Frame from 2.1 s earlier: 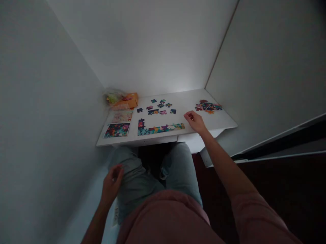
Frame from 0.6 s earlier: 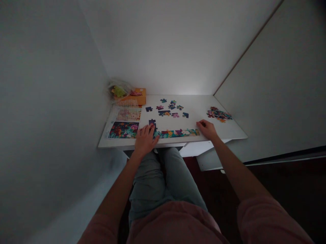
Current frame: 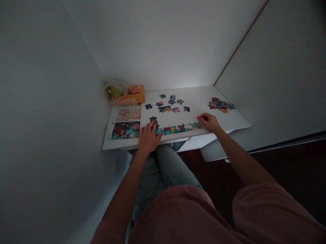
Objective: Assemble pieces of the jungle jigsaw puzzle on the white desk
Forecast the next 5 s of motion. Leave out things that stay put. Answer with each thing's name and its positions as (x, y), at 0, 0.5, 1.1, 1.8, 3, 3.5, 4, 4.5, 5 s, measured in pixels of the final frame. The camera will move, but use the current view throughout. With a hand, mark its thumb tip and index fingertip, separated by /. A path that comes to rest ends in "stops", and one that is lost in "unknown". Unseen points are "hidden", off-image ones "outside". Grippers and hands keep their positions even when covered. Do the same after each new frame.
left hand: (161, 133)/(160, 125) (160, 132)/(161, 123) (159, 132)/(158, 122) (150, 109)/(146, 107) (150, 104)/(148, 104) stops
right hand: (197, 118)/(200, 120) (197, 117)/(198, 120) (185, 102)/(186, 103) (181, 106)/(183, 102) (178, 98)/(181, 98) (180, 98)/(181, 98) stops

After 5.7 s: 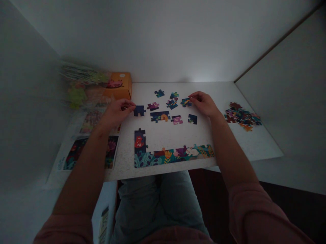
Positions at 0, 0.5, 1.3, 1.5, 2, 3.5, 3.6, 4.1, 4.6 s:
navy corner puzzle piece: (139, 110) (139, 110) (138, 110) (137, 111) (136, 110) (139, 101) stops
teal leafy puzzle piece: (159, 93) (159, 93) (159, 93) (159, 93) (160, 94) (174, 110) (174, 108) (181, 101) (185, 98)
left hand: (135, 108)/(134, 109) (136, 110)/(133, 107) (137, 115)/(136, 109) (136, 115)/(135, 110) (136, 116)/(137, 109) (139, 100)/(135, 100) (138, 100)/(135, 99) (138, 100)/(135, 99) (136, 100)/(132, 100)
right hand: (185, 99)/(190, 98) (190, 100)/(193, 101) (194, 111)/(194, 106) (181, 105)/(179, 101) (159, 98)/(165, 93) (172, 108)/(175, 104) (172, 107)/(175, 105) (181, 96)/(178, 94) (185, 96)/(189, 92)

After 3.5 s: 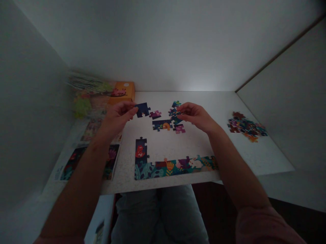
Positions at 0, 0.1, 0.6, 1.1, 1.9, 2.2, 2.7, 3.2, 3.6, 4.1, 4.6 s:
navy corner puzzle piece: (142, 110) (142, 109) (142, 110) (142, 110) (140, 108) (140, 109) (136, 118) (136, 125) (135, 123) (137, 125) (137, 134)
teal leafy puzzle piece: (177, 119) (177, 117) (184, 110) (188, 107) (200, 107) (199, 108) (198, 109) stops
left hand: (142, 109)/(138, 109) (141, 108)/(138, 108) (140, 108)/(138, 108) (139, 108)/(135, 108) (141, 109)/(136, 109) (140, 108)/(135, 109) (141, 117)/(140, 119) (147, 126)/(143, 123) (144, 120)/(143, 118) (140, 121)/(139, 119) (141, 129)/(139, 126)
right hand: (175, 117)/(177, 113) (175, 116)/(177, 114) (184, 106)/(181, 103) (188, 105)/(191, 101) (201, 105)/(203, 105) (202, 106)/(203, 106) (201, 108)/(203, 108) unknown

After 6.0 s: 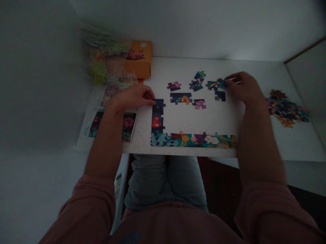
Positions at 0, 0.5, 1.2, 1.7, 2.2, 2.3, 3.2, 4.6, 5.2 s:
navy edge puzzle piece with green marks: (175, 98) (175, 98) (175, 98) (174, 98) (173, 104) (172, 103) (169, 105) stops
navy puzzle piece with orange animal: (186, 98) (186, 98) (186, 97) (185, 99) (183, 101) (184, 101) (184, 104) (180, 106) (179, 106)
left hand: (155, 105)/(152, 102) (156, 106)/(153, 99) (163, 102)/(161, 95) (168, 103)/(168, 96) (170, 107)/(168, 99) (170, 110)/(169, 99) (166, 108)/(165, 101) (168, 108)/(166, 105) (166, 92)/(163, 92)
right hand: (226, 84)/(225, 81) (227, 84)/(226, 81) (187, 103)/(187, 95) (185, 106)/(186, 97) (183, 106)/(185, 98) (184, 106)/(185, 98) (185, 109)/(184, 102) (183, 110)/(178, 107) (211, 86)/(209, 80)

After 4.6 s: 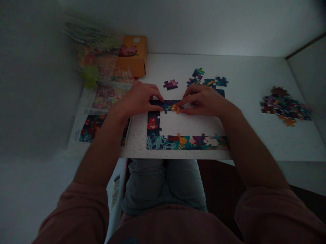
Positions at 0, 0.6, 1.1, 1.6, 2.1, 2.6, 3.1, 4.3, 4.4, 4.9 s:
teal leafy puzzle piece: (221, 81) (221, 81) (221, 81) hidden hidden hidden hidden (218, 83) (220, 83) (196, 97)
light pink and navy puzzle piece: (197, 101) (197, 101) (197, 103) (199, 100) (200, 97) (197, 95) (209, 77) (209, 73) stops
left hand: (164, 108)/(163, 105) (162, 91)/(158, 92) (160, 96)/(157, 94) (161, 98)/(163, 97) (169, 101)/(172, 102) (160, 93)/(160, 95) (159, 92)/(159, 91) (161, 92)/(157, 95) stops
right hand: (181, 111)/(175, 107) (210, 84)/(208, 78) (197, 107)/(198, 99) unknown

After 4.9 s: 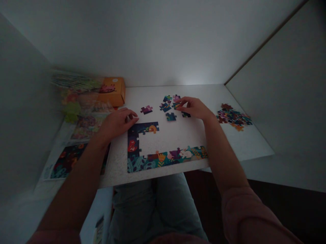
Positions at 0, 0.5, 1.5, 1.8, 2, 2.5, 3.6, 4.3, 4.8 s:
teal leafy puzzle piece: (171, 117) (171, 117) (173, 116) (171, 115) (168, 112) (167, 113) (173, 111) (172, 109) hidden
magenta and dark purple puzzle piece: (147, 110) (147, 110) (147, 110) (147, 110) (147, 110) (147, 110) (150, 110) (149, 114) (164, 114)
left hand: (137, 119)/(136, 120) (138, 119)/(138, 121) (136, 119)/(137, 120) (137, 119)/(138, 119) (141, 121)/(142, 121) (141, 117)/(142, 114) (145, 112)/(145, 109) (147, 110)/(146, 102) (152, 104)/(150, 102)
right hand: (174, 110)/(175, 105) (178, 110)/(181, 106) (173, 120)/(172, 113) (171, 118)/(173, 114) (169, 116)/(168, 112) (172, 114)/(173, 107) (175, 116)/(177, 109) (167, 113)/(167, 107) (157, 118)/(158, 107)

